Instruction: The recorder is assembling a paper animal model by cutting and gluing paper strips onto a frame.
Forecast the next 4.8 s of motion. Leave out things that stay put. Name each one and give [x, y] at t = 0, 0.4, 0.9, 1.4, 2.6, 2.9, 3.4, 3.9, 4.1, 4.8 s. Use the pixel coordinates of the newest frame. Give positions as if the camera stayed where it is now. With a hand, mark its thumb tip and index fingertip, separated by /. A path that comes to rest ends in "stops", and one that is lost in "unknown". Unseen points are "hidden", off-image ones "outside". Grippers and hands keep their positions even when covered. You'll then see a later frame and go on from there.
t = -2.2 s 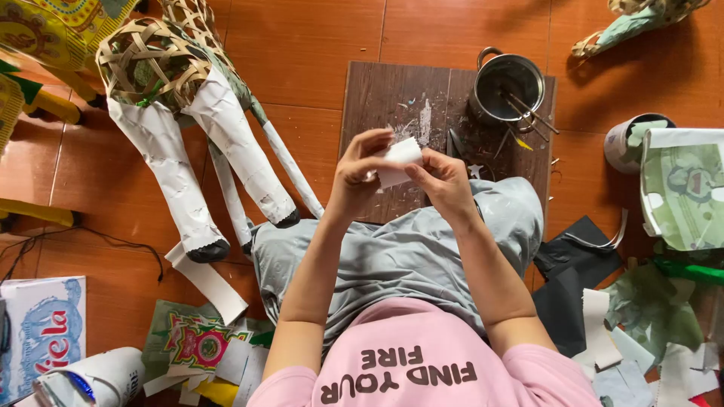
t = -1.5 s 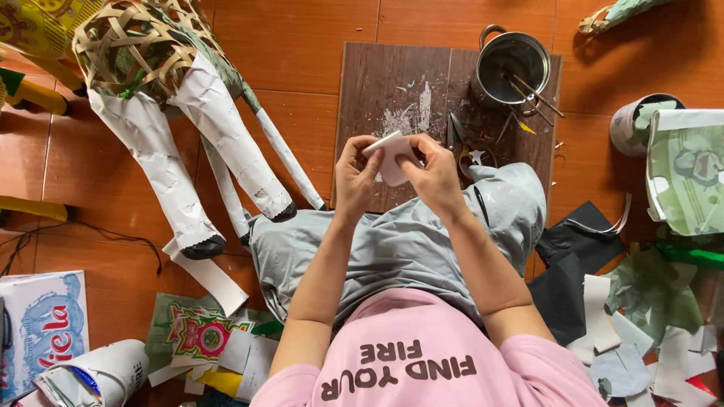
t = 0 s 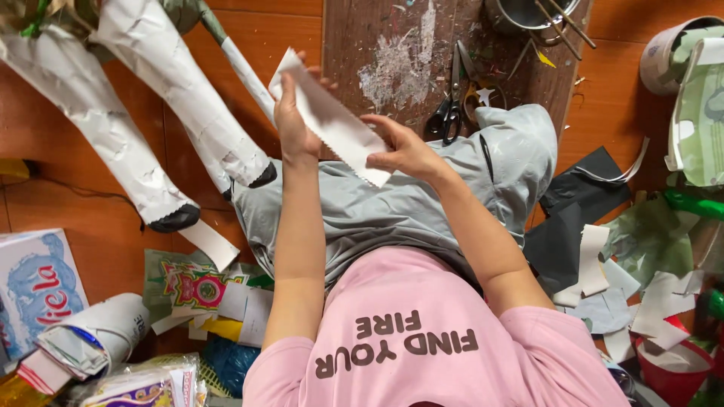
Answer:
stack of white paper strips: [331, 119] [321, 134] [328, 138] [349, 155] [371, 168] [371, 159] [355, 157] [346, 166] [354, 162] [334, 170]
black-handled pinking shears: [451, 102] [448, 87] [442, 84] [399, 187] [419, 135] [403, 131] [351, 242] [413, 195] [406, 188] [429, 91]
left hand: [284, 75]/[305, 55] [283, 96]/[283, 71] [321, 111]/[342, 111] [342, 127]/[366, 109] [391, 163]/[398, 175] [367, 146]/[359, 128] [359, 129]/[375, 125] [352, 147]/[363, 146] [363, 160]/[371, 156] [343, 145]/[348, 142]
right hand: [367, 160]/[363, 118] [423, 117]/[436, 95] [437, 100]/[457, 73] [434, 229]/[403, 174] [408, 172]/[419, 110] [403, 141]/[415, 105] [377, 238]/[354, 221] [424, 231]/[402, 191] [443, 214]/[397, 194] [418, 115]/[435, 101]

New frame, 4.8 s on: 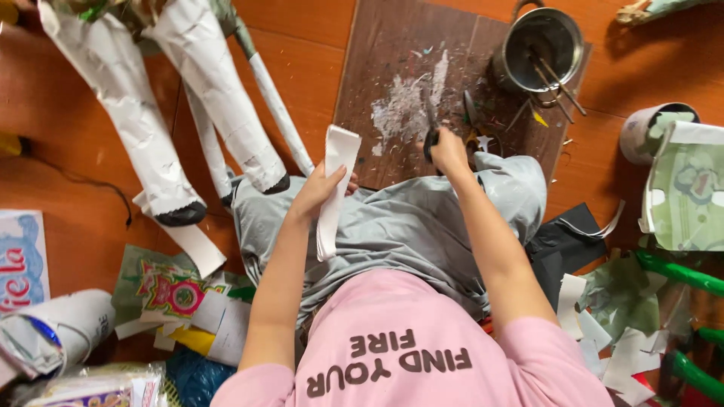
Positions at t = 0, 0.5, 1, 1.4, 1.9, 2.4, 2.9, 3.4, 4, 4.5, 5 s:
stack of white paper strips: [335, 190] [357, 192] [415, 145] [410, 149] [416, 119] stops
black-handled pinking shears: [431, 124] [449, 109] stops
glue applicator stick: [553, 95] [553, 95] [553, 95] [551, 73] [529, 77] [450, 82] [363, 121] [387, 176] [407, 160] [405, 129] [544, 39]
white zigzag-edged paper strip: hidden hidden hidden hidden [388, 133] [376, 145] [370, 142] [384, 147] [382, 147] [380, 148] [370, 160]
left hand: [346, 167]/[351, 164] [363, 166]/[372, 169] [385, 168]/[385, 163] [379, 166]/[375, 167] [370, 156]/[367, 158] [370, 170]/[373, 166] [373, 173]/[378, 170] [365, 163]/[376, 162] [365, 167]/[378, 165] [367, 174]/[379, 173] [359, 161]/[370, 152]
right hand: [418, 145]/[435, 134] [392, 156]/[391, 141] [451, 99]/[459, 84] [541, 116]/[542, 92] [515, 115]/[508, 109] [472, 119]/[467, 111] [395, 147]/[383, 135] [419, 213]/[410, 196] [434, 201]/[425, 179] [426, 166]/[417, 145] [534, 81]/[540, 57]

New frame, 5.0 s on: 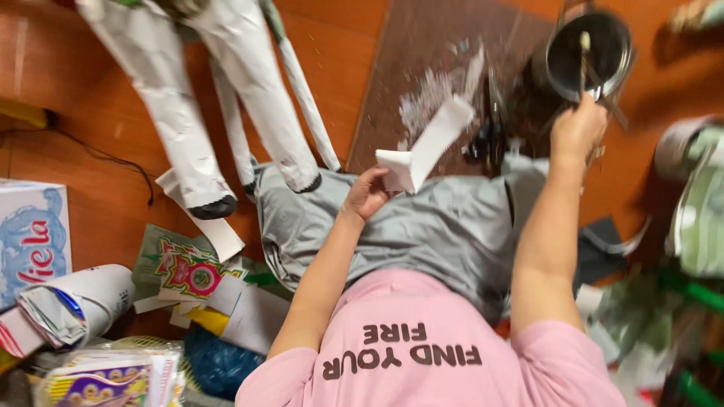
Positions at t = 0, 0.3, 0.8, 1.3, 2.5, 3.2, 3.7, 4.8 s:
glue applicator stick: [584, 68] [546, 103] stops
bamboo animal frame with white paper legs: [187, 40] [187, 40] [187, 40] [187, 40] [187, 40] [187, 40] [187, 40] outside
white zigzag-edged paper strip: [395, 170] [409, 121] [285, 33] [229, 23] [227, 10] [227, 22] hidden hidden
left hand: [384, 170]/[395, 162] [401, 134]/[401, 123] [239, 64]/[255, 47] [193, 36]/[212, 33] [238, 28]/outside [212, 27]/outside [341, 191]/[338, 194] [258, 158]/[272, 150]
right hand: [569, 108]/[578, 85] [419, 153]/[419, 143] [298, 35]/[285, 23] [254, 3]/outside outside [220, 3]/outside [389, 109]/[390, 103] [409, 44]/[386, 41]

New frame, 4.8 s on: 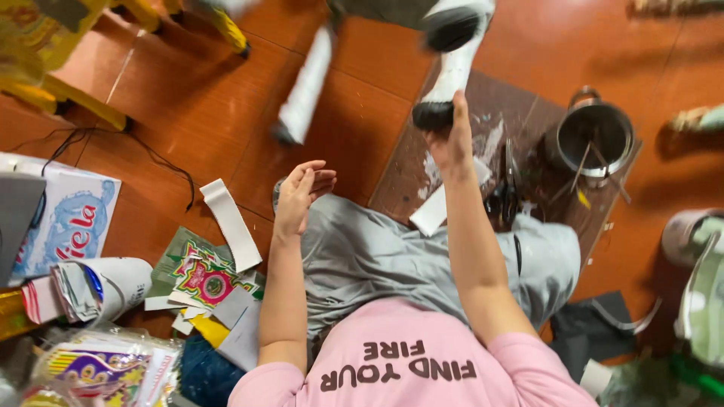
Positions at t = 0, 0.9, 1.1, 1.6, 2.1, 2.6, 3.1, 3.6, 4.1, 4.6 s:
stack of white paper strips: [437, 208] [437, 208] [437, 208] [437, 208] [437, 208] [437, 208] [448, 171] [451, 181] [442, 182] [441, 183]
glue applicator stick: [580, 168] [580, 168] [580, 168] [580, 168] [580, 168] [580, 168] [580, 168] [587, 140] [543, 147] [544, 146]
bamboo animal frame with white paper legs: [390, 23] [293, 22] [297, 34] [295, 30] [281, 51] [255, 33] stops
left hand: [310, 170]/[322, 165] [288, 192]/[270, 158] [290, 196]/[272, 163] [277, 191]/[262, 157] [271, 209]/[260, 172] [304, 203]/[321, 199] [415, 194]/[408, 186] [413, 203]/[407, 200] [415, 193]/[404, 188] [405, 192]/[407, 191]
right hand: [465, 92]/[442, 89] [349, 178]/[372, 128] [351, 181]/[373, 134] [347, 183]/[369, 135] [340, 193]/[368, 139] [358, 190]/[379, 146] [467, 175]/[470, 182] [569, 168]/[581, 152] [529, 171]/[531, 166] [534, 169]/[527, 167]

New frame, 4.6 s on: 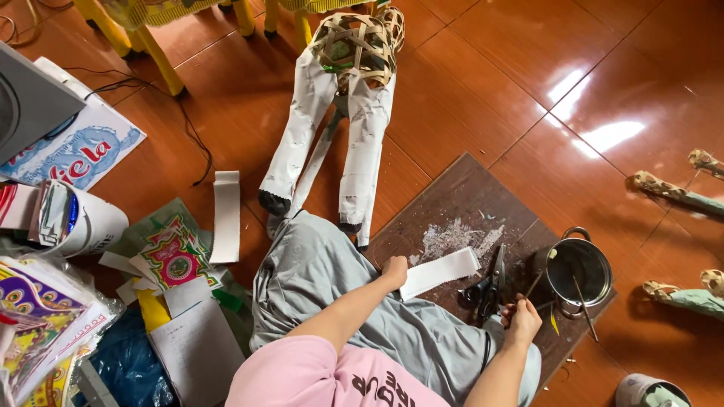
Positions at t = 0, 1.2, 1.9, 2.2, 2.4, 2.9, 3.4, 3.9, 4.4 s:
stack of white paper strips: [439, 272] [446, 277] [465, 278] stops
glue applicator stick: [537, 278] [543, 286] [521, 277] [452, 258] [446, 246] [431, 294] [429, 311] [445, 241] [438, 240]
left hand: [403, 267]/[405, 267] [415, 275]/[411, 262] [415, 273]/[419, 272] [417, 284]/[421, 283] [414, 287]/[419, 285] [417, 278]/[424, 280] [413, 273]/[421, 278] [406, 283]/[411, 288] [397, 285]/[403, 282]
right hand: [523, 296]/[518, 292] [528, 304]/[523, 299] [514, 291]/[522, 285] [463, 290]/[462, 276] [460, 276]/[453, 265] [443, 331]/[441, 320] [439, 348]/[433, 334] [442, 276]/[442, 259] [430, 270]/[430, 258]

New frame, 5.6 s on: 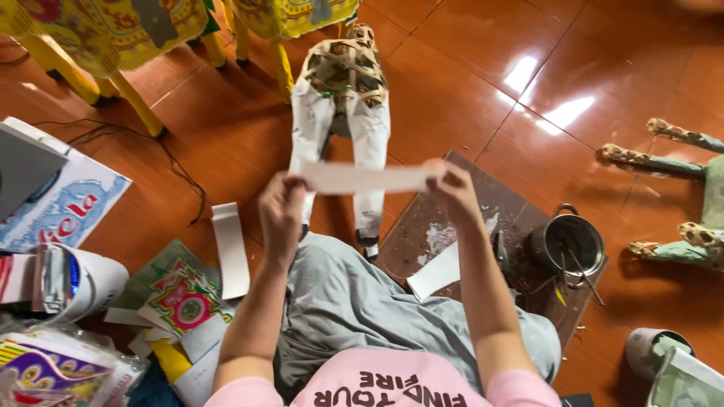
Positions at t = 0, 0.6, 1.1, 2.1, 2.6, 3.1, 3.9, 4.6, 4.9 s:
stack of white paper strips: [439, 271] [439, 271] [439, 271] [439, 271] [439, 271] [439, 271] [445, 254] [457, 259] [457, 259]
glue applicator stick: [563, 269] [563, 269] [563, 269] [563, 269] [563, 269] [563, 269] [550, 241] [553, 243] [501, 223]
bamboo animal frame with white paper legs: [342, 99] [342, 99] [342, 99] [347, 100] [347, 94] [370, 83] [372, 96] stops
white zigzag-edged paper strip: [364, 179] [343, 97] [345, 102] [346, 113] [345, 108] [367, 83] stops
left hand: [302, 189]/[308, 183] [286, 102]/[290, 103] [294, 108]/[300, 110] [296, 99]/[320, 104] [293, 96]/[316, 104] [322, 195]/[329, 201] [421, 268]/[414, 249] [416, 257]/[416, 248] [415, 257]/[418, 254]
right hand: [431, 179]/[426, 170] [402, 99]/[394, 107] [397, 103]/[389, 113] [394, 117]/[366, 122] [391, 115]/[392, 95] [407, 194]/[401, 184] [533, 265]/[544, 259] [541, 272]/[530, 269] [507, 258]/[505, 250]

